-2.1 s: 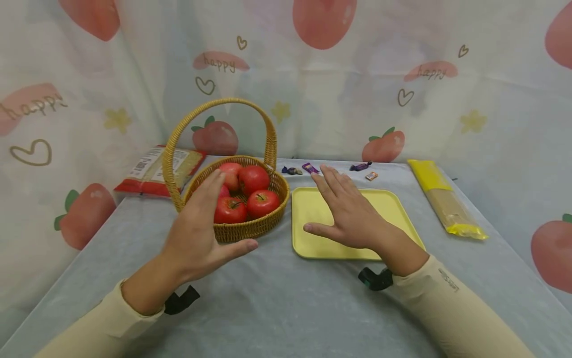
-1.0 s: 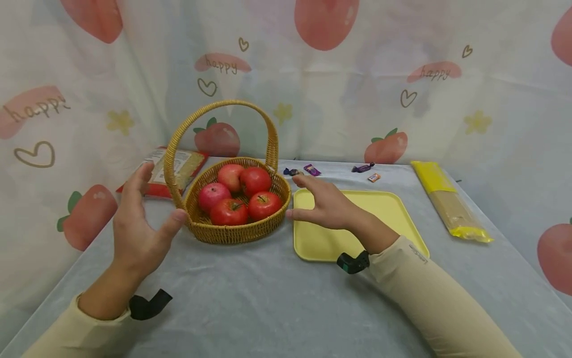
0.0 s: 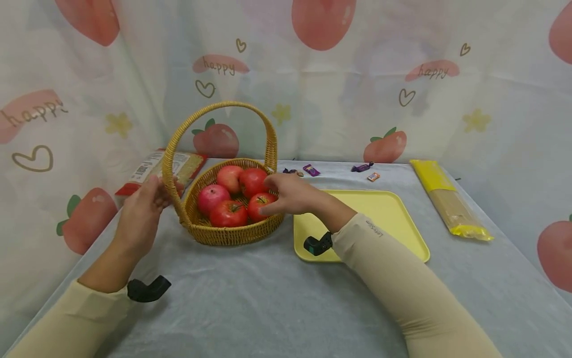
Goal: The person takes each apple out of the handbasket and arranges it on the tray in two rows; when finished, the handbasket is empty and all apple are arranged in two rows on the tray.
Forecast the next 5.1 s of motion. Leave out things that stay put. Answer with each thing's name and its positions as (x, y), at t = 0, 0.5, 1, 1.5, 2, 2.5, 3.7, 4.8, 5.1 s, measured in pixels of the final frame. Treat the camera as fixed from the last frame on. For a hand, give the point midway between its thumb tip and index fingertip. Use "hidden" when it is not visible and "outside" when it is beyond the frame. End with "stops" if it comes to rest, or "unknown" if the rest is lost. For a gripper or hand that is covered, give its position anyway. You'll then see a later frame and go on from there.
red apple: (262, 207) (261, 206) (260, 207) (261, 206) (262, 202) (261, 198) (298, 179) (305, 188) (304, 189)
right hand: (262, 200) (258, 204) (259, 209) (260, 206) (259, 201) (258, 194) (298, 175) (308, 186) (307, 186)

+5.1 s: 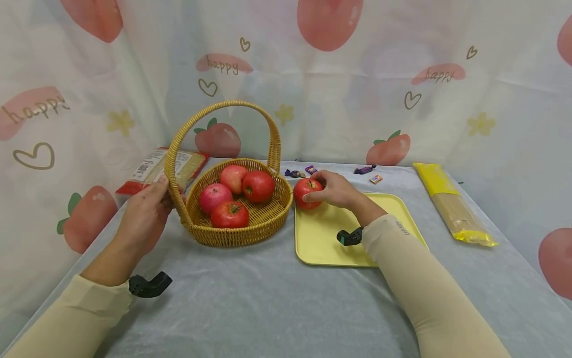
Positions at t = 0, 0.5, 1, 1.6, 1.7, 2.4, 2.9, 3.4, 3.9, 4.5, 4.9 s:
red apple: (230, 216) (230, 216) (230, 216) (230, 216) (230, 216) (230, 216) (228, 215) (228, 216) (231, 213) (238, 205) (250, 195)
right hand: (309, 188) (309, 182) (293, 177) (263, 181) (259, 183) (232, 205) (226, 214) (225, 217) (227, 211) (237, 200) (249, 190)

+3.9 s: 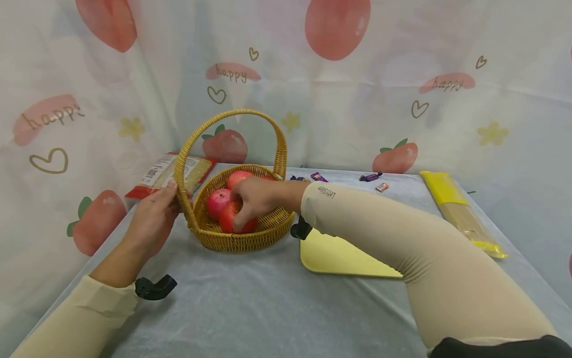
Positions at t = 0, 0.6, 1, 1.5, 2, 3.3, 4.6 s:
red apple: (237, 218) (244, 211) (256, 201) (281, 194) (318, 191) (347, 201) (347, 200)
right hand: (233, 216) (243, 205) (255, 196) (285, 189) (323, 186) (350, 197) (339, 175)

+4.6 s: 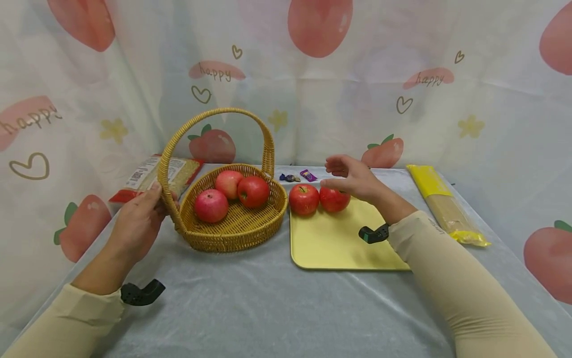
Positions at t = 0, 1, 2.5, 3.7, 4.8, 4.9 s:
right hand: (326, 172) (287, 172) (220, 182) (201, 200) (204, 195) (205, 193)

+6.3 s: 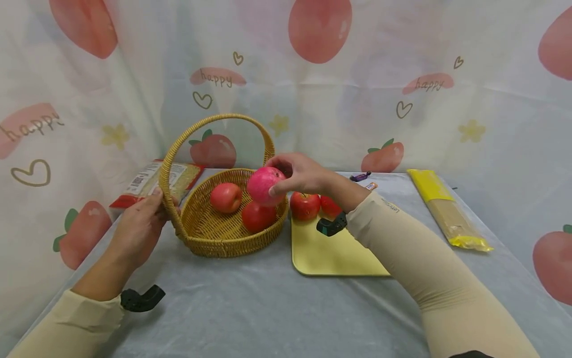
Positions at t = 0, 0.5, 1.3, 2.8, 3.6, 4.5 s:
pink apple: (267, 186) (285, 193) (308, 208) (310, 232) stops
right hand: (267, 181) (286, 188) (309, 205) (310, 227) (300, 204) (258, 187)

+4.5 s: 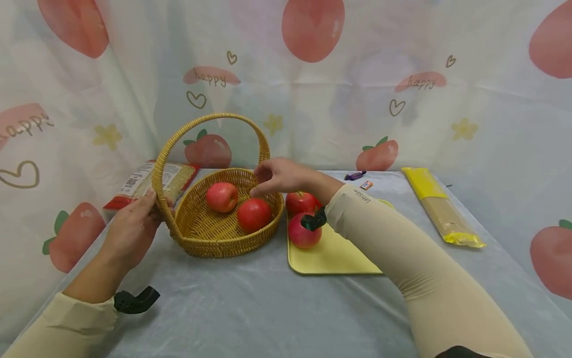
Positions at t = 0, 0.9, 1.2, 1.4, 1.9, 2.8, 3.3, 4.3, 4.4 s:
red apple: (255, 215) (254, 217) (255, 217) (256, 213) (255, 204) (283, 196) (317, 203) (340, 231) (339, 231)
right hand: (253, 186) (248, 213) (250, 214) (250, 209) (250, 199) (282, 190) (316, 196) (343, 217) (343, 217)

